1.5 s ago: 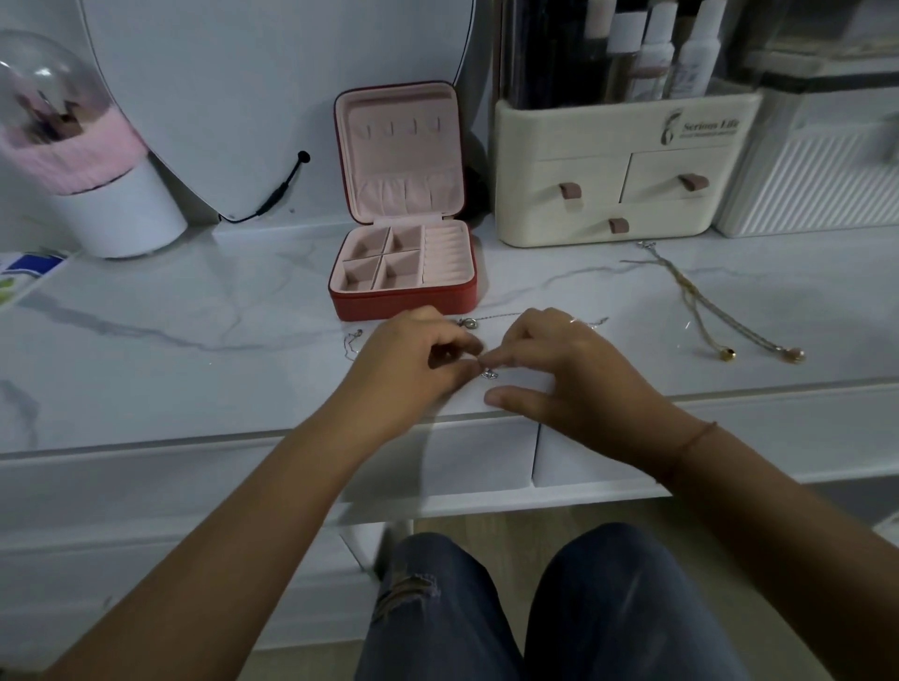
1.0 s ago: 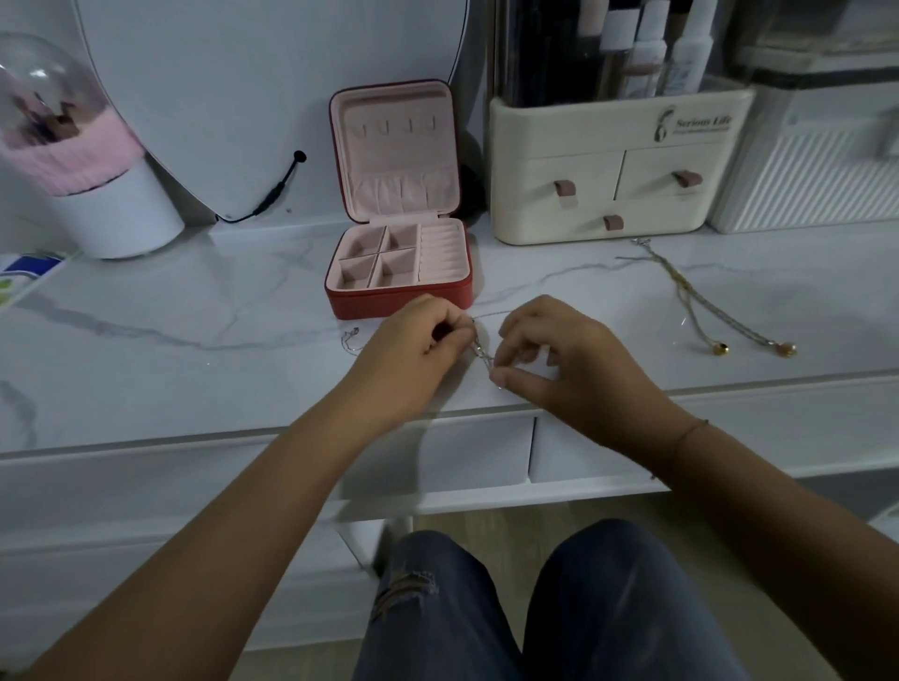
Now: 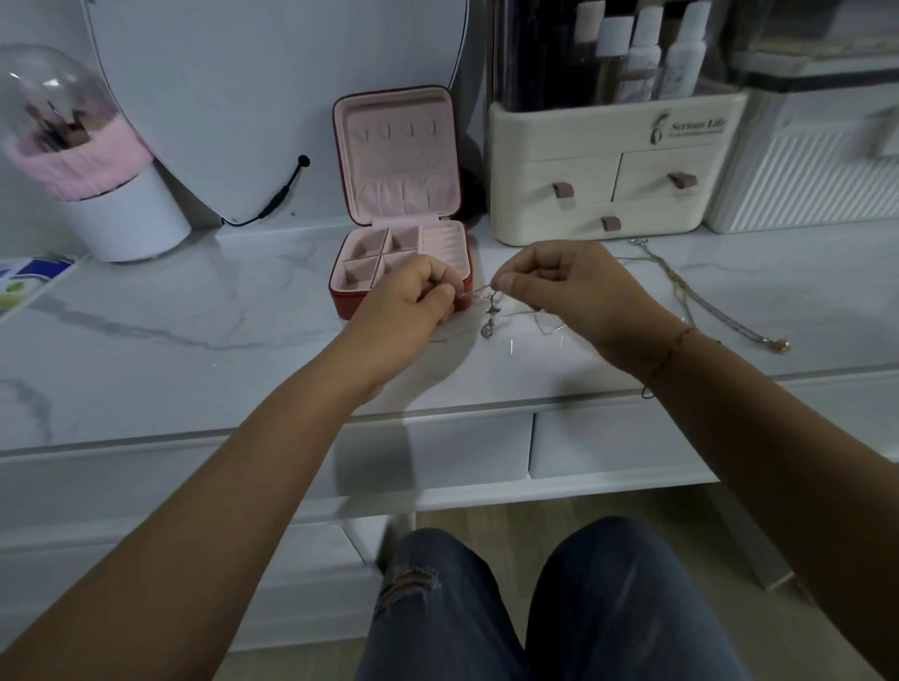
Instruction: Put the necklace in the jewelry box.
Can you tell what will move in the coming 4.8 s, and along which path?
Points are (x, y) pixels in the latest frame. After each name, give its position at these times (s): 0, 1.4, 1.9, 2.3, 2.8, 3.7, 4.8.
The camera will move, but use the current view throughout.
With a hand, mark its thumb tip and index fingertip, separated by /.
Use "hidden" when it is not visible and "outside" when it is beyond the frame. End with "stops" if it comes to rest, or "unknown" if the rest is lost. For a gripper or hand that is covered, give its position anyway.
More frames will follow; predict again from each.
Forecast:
tangled thin silver necklaces: (490, 312) (481, 317) (483, 315) (482, 316) (484, 319) (492, 343) (495, 335)
left hand: (444, 287)/(465, 289) (476, 280)/(457, 300) (461, 274)/(469, 296) (466, 274)/(469, 305) (471, 278)/(473, 304) (496, 304)/(494, 313) (479, 301)/(480, 323)
right hand: (495, 277)/(492, 282) (513, 255)/(495, 293) (523, 275)/(499, 291) (488, 299)/(484, 284) (496, 295)/(494, 296) (499, 305)/(514, 306) (518, 285)/(515, 318)

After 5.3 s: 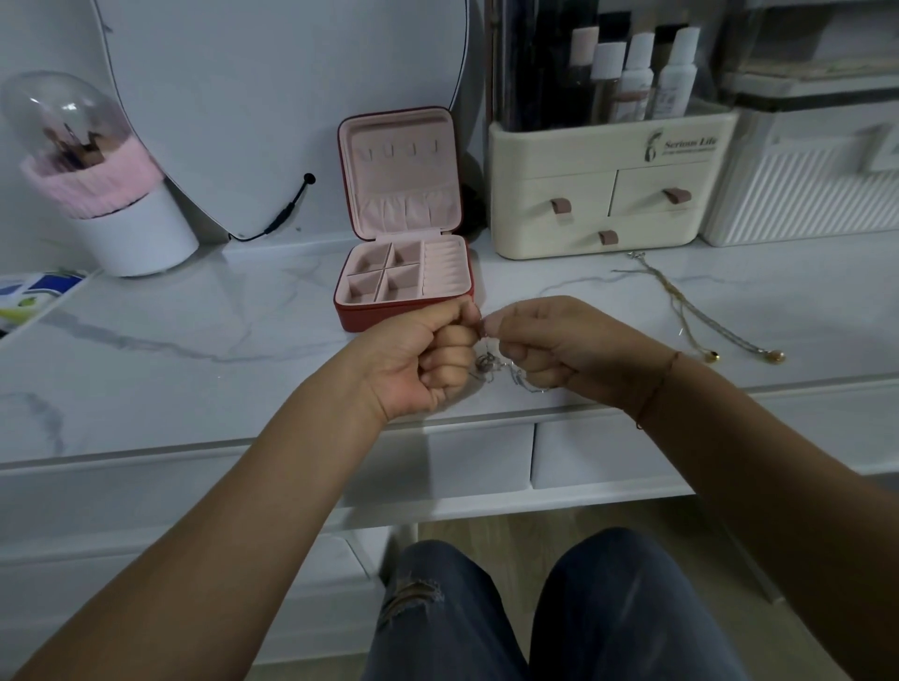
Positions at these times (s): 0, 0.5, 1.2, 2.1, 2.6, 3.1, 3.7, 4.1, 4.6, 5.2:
tangled thin silver necklaces: (489, 359) (487, 346) (503, 341) (507, 334) (512, 332) (498, 339) (498, 340) (493, 338) (499, 330) (507, 332)
left hand: (476, 311)/(469, 314) (443, 300)/(445, 314) (480, 293)/(489, 290) (490, 307)/(505, 305) (502, 309)/(507, 311) (478, 276)/(494, 302) (487, 292)/(491, 298) (478, 284)/(483, 284) (461, 263)/(469, 262) (487, 277)/(494, 274)
right hand: (487, 330)/(479, 344) (500, 326)/(493, 335) (496, 280)/(490, 287) (520, 272)/(507, 271) (511, 273)/(513, 306) (489, 324)/(495, 295) (512, 267)/(503, 292) (522, 251)/(510, 271) (525, 266)/(521, 286) (526, 246)/(512, 263)

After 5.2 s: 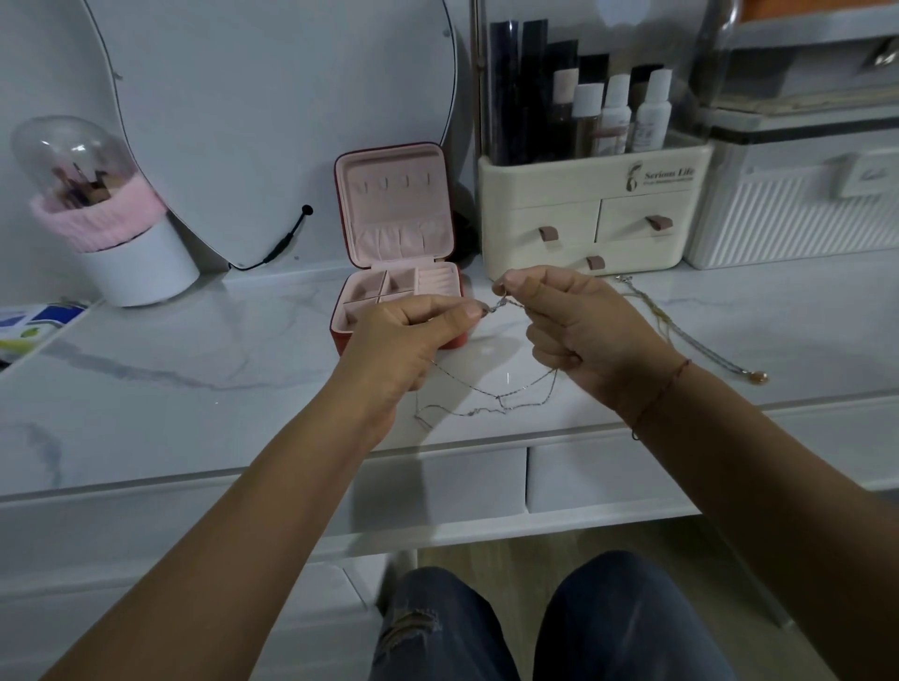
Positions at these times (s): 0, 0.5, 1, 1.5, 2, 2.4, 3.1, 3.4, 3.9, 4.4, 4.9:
tangled thin silver necklaces: (496, 358) (493, 360) (493, 361) (496, 364) (496, 360) (496, 361) (518, 326) (505, 306) (505, 320) (473, 359) (453, 364)
left hand: (475, 305)/(482, 303) (464, 303)/(477, 306) (454, 300)/(464, 327) (451, 297)/(465, 329) (454, 296)/(487, 312) (467, 315)/(495, 302) (428, 297)/(448, 307) (401, 286)/(417, 294) (402, 305)/(413, 319) (383, 367)/(396, 347) (418, 354)/(418, 340)
right hand: (512, 276)/(499, 292) (495, 291)/(492, 312) (500, 334)/(487, 329) (508, 310)/(511, 332) (508, 298)/(504, 317) (504, 295)/(496, 319) (580, 179)/(553, 175) (582, 188)/(530, 178) (579, 194)/(545, 174) (535, 314)/(519, 283) (487, 325)/(482, 314)

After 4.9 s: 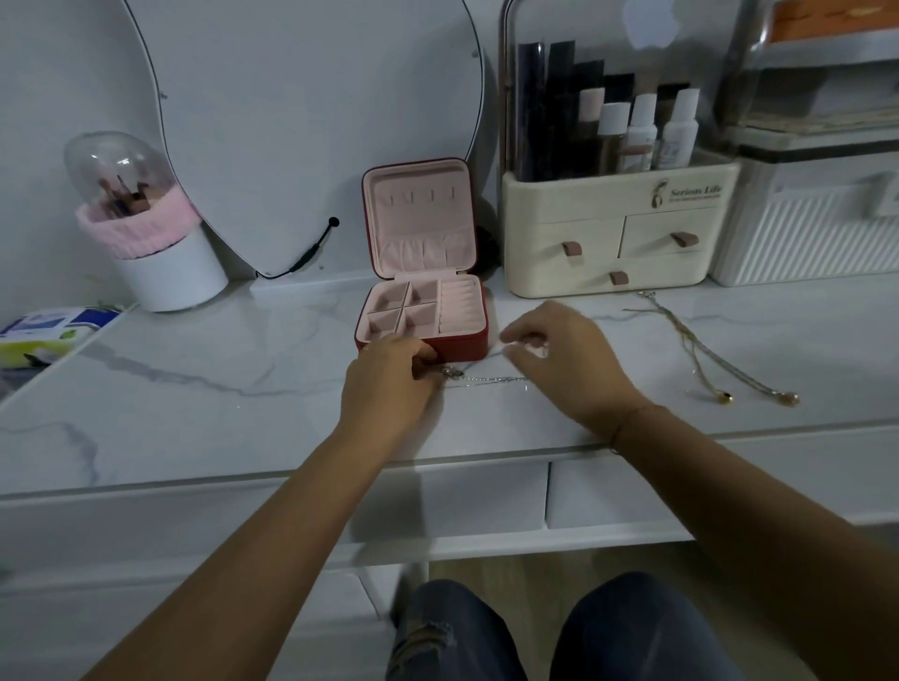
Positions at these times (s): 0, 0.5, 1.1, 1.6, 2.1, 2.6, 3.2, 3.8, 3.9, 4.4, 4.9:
tangled thin silver necklaces: (475, 376) (447, 374) (470, 358) (489, 360) (509, 364) (513, 346) (512, 346) (507, 350) (512, 349) stops
left hand: (440, 366)/(440, 352) (424, 357)/(421, 365) (451, 336)/(461, 345) (404, 318)/(414, 341) (397, 312)/(415, 327) (412, 308)/(429, 327) (495, 262)/(493, 259) (496, 267)/(499, 267) (496, 266)/(500, 271) (500, 277)/(502, 281) (504, 281)/(506, 284)
right hand: (510, 339)/(505, 327) (452, 367)/(457, 367) (483, 339)/(477, 343) (503, 323)/(491, 326) (512, 348)/(501, 330) (513, 256)/(507, 284) (494, 245)/(503, 265) (506, 261)/(505, 274) (507, 272)/(504, 280) (509, 285)/(505, 289) (512, 278)/(509, 280)

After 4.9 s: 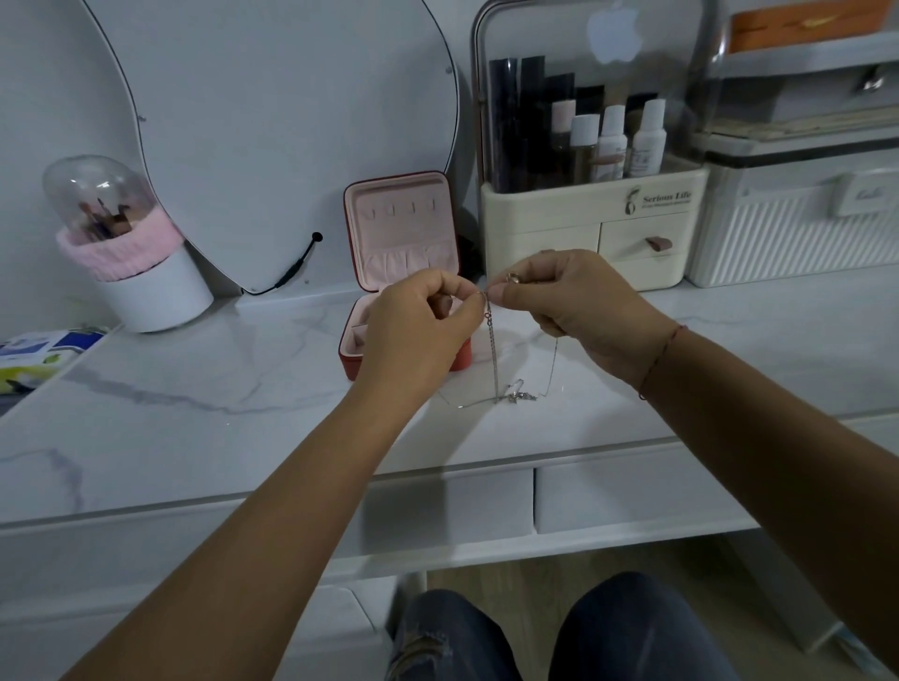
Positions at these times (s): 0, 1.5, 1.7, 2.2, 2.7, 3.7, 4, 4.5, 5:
tangled thin silver necklaces: (496, 359) (502, 370) (499, 371) (512, 371) (517, 368) (523, 351) (509, 341) (502, 344) (505, 337)
left hand: (481, 292)/(483, 296) (489, 308)/(495, 314) (483, 307)/(488, 317) (483, 313)/(479, 309) (520, 302)/(518, 309) (440, 373)/(431, 367) (426, 369)/(417, 365) (399, 320)/(401, 325) (421, 343)/(436, 341)
right hand: (489, 290)/(486, 292) (496, 305)/(497, 313) (495, 305)/(491, 320) (502, 310)/(502, 303) (504, 281)/(490, 275) (573, 294)/(569, 288) (563, 288)/(562, 300) (555, 287)/(537, 318) (534, 259)/(521, 309)

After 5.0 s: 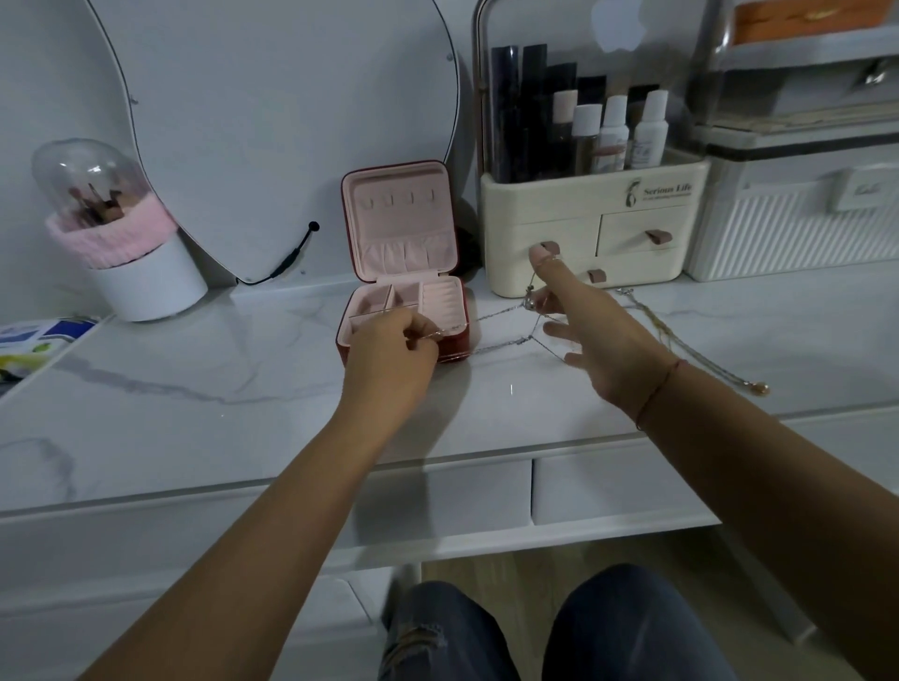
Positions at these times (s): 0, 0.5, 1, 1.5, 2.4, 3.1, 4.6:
tangled thin silver necklaces: (506, 327) (504, 335) (469, 366) (437, 332) (442, 388) (452, 387) (460, 359)
left hand: (421, 333)/(436, 331) (396, 363)/(434, 331) (296, 385)/(319, 363) (278, 367)/(276, 298) (372, 383)/(375, 359) (438, 364)/(437, 360) (454, 352)/(458, 341)
right hand: (536, 248)/(522, 300) (552, 247)/(533, 301) (636, 251)/(603, 281) (599, 269)/(601, 272) (524, 342)/(515, 329) (473, 364)/(462, 361) (454, 338)/(450, 346)

